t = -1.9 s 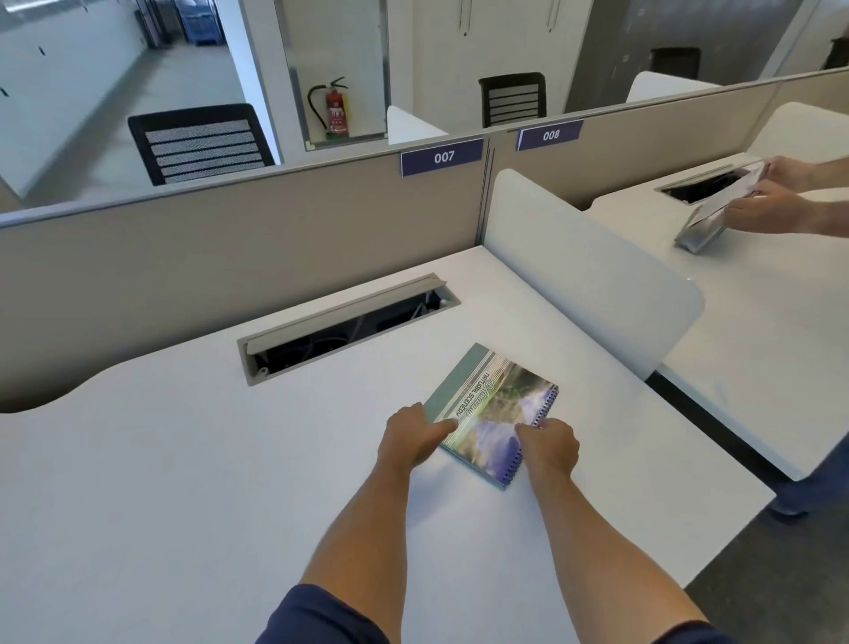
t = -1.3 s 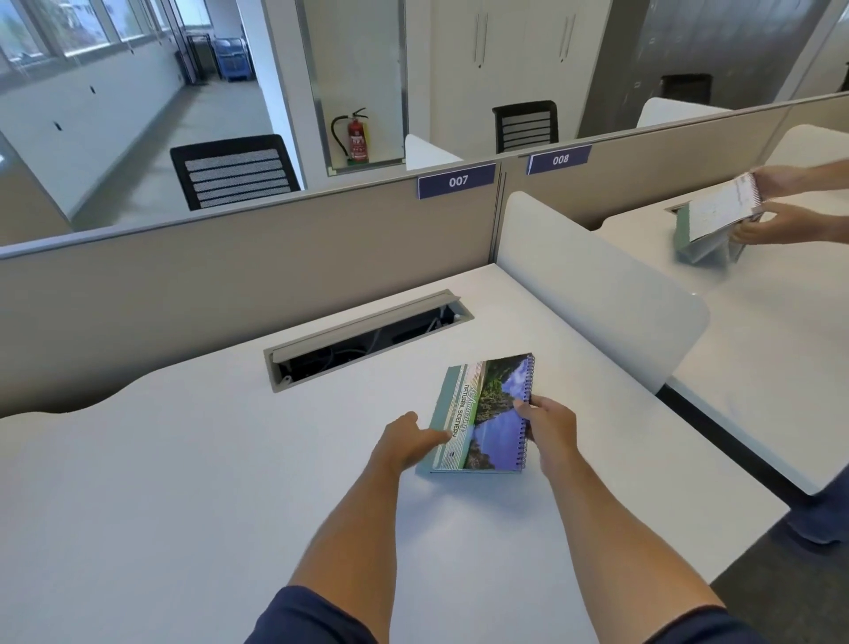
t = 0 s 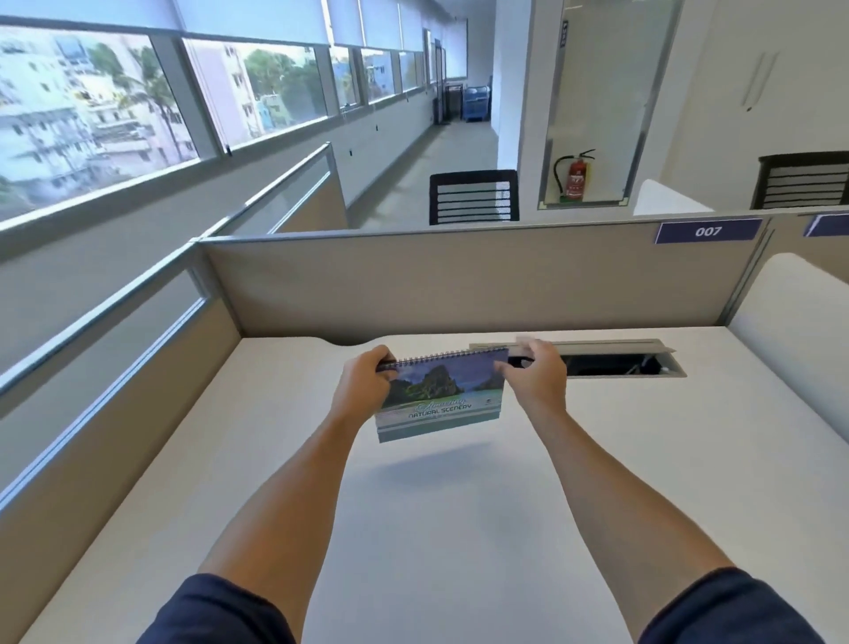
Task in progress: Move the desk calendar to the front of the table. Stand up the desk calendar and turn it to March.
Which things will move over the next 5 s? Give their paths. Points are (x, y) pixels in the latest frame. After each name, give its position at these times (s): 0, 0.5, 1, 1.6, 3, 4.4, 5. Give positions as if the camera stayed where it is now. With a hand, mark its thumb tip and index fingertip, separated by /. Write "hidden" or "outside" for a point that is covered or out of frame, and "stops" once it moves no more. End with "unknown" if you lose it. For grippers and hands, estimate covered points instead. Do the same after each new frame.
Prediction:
spiral-bound desk calendar: (440, 394) (366, 387) (349, 399) (348, 403) (360, 379) stops
left hand: (386, 376)/(389, 376) (310, 373)/(313, 375) (307, 390)/(294, 381) (310, 389)/(283, 404) (308, 349)/(311, 366) (329, 371)/(318, 345) (348, 360)/(336, 341)
right hand: (496, 368)/(514, 349) (419, 373)/(417, 376) (394, 378)/(400, 368) (396, 376)/(408, 378) (402, 339)/(413, 351) (425, 389)/(426, 382) (410, 393)/(409, 369)

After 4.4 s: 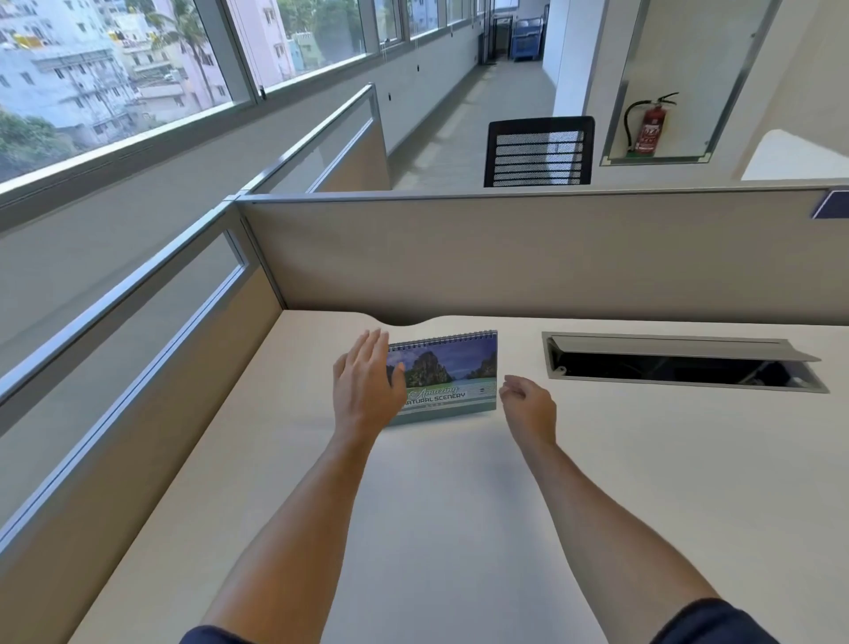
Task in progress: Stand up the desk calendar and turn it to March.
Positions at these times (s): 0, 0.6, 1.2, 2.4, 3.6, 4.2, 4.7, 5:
left hand: (394, 370)/(380, 336) (420, 361)/(403, 333) (407, 348)/(399, 334) (309, 343)/(356, 347) (393, 345)/(387, 331) (394, 346)/(388, 332) (405, 352)/(389, 333) (425, 376)/(386, 336)
right hand: (506, 395)/(505, 384) (487, 399)/(484, 368) (481, 396)/(481, 401) (499, 308)/(481, 304) (494, 382)/(499, 369) (507, 393)/(499, 404) (495, 404)/(486, 408) (495, 409)/(485, 404)

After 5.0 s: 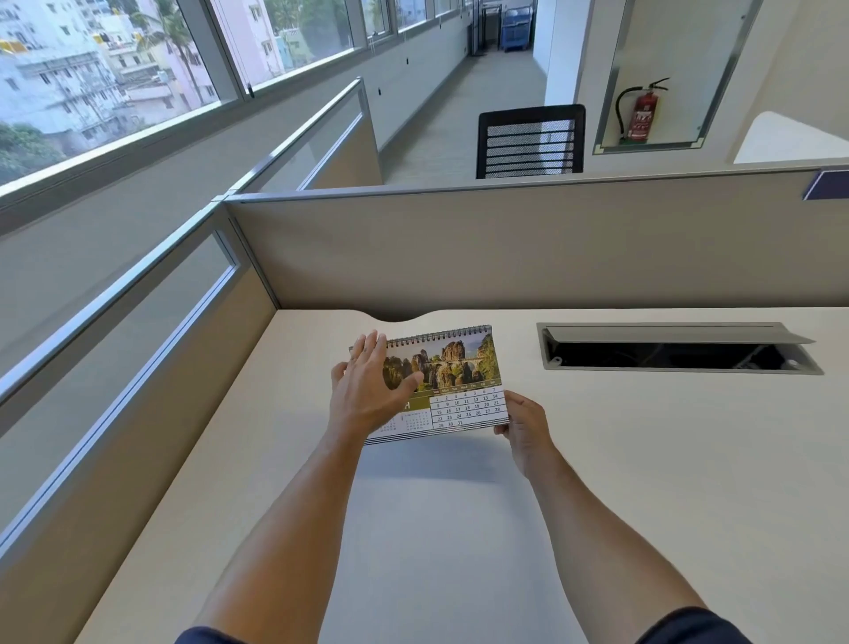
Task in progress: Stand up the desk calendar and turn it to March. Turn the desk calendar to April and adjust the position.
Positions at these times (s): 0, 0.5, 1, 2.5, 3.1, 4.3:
left hand: (419, 370)/(379, 332) (424, 376)/(380, 331) (421, 371)/(380, 331) (432, 393)/(381, 332) (432, 416)/(381, 337) (428, 390)/(381, 339)
right hand: (490, 401)/(480, 397) (488, 384)/(481, 396) (493, 391)/(500, 375) (484, 400)/(484, 412) (478, 397)/(486, 417) (466, 383)/(468, 365)

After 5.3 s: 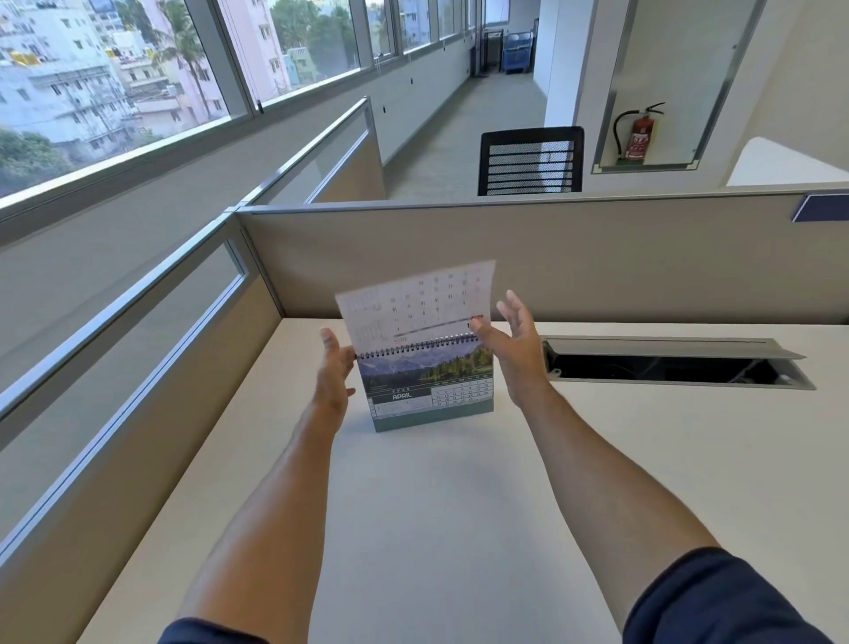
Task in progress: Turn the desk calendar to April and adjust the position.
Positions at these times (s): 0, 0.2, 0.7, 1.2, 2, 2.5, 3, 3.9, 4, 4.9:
left hand: (326, 334)/(372, 351) (327, 336)/(351, 344) (338, 340)/(371, 352) (344, 344)/(369, 350) (333, 341)/(369, 353) (318, 339)/(368, 351) (313, 341)/(363, 353) (347, 343)/(363, 360) (362, 341)/(362, 355) (377, 415)/(362, 354)
right hand: (475, 325)/(506, 297) (480, 328)/(497, 310) (492, 396)/(491, 375) (485, 397)/(495, 378) (487, 399)/(497, 415) (504, 366)/(491, 375) (507, 310)/(482, 319) (469, 365)/(462, 332) (470, 368)/(462, 331) (504, 379)/(480, 323)

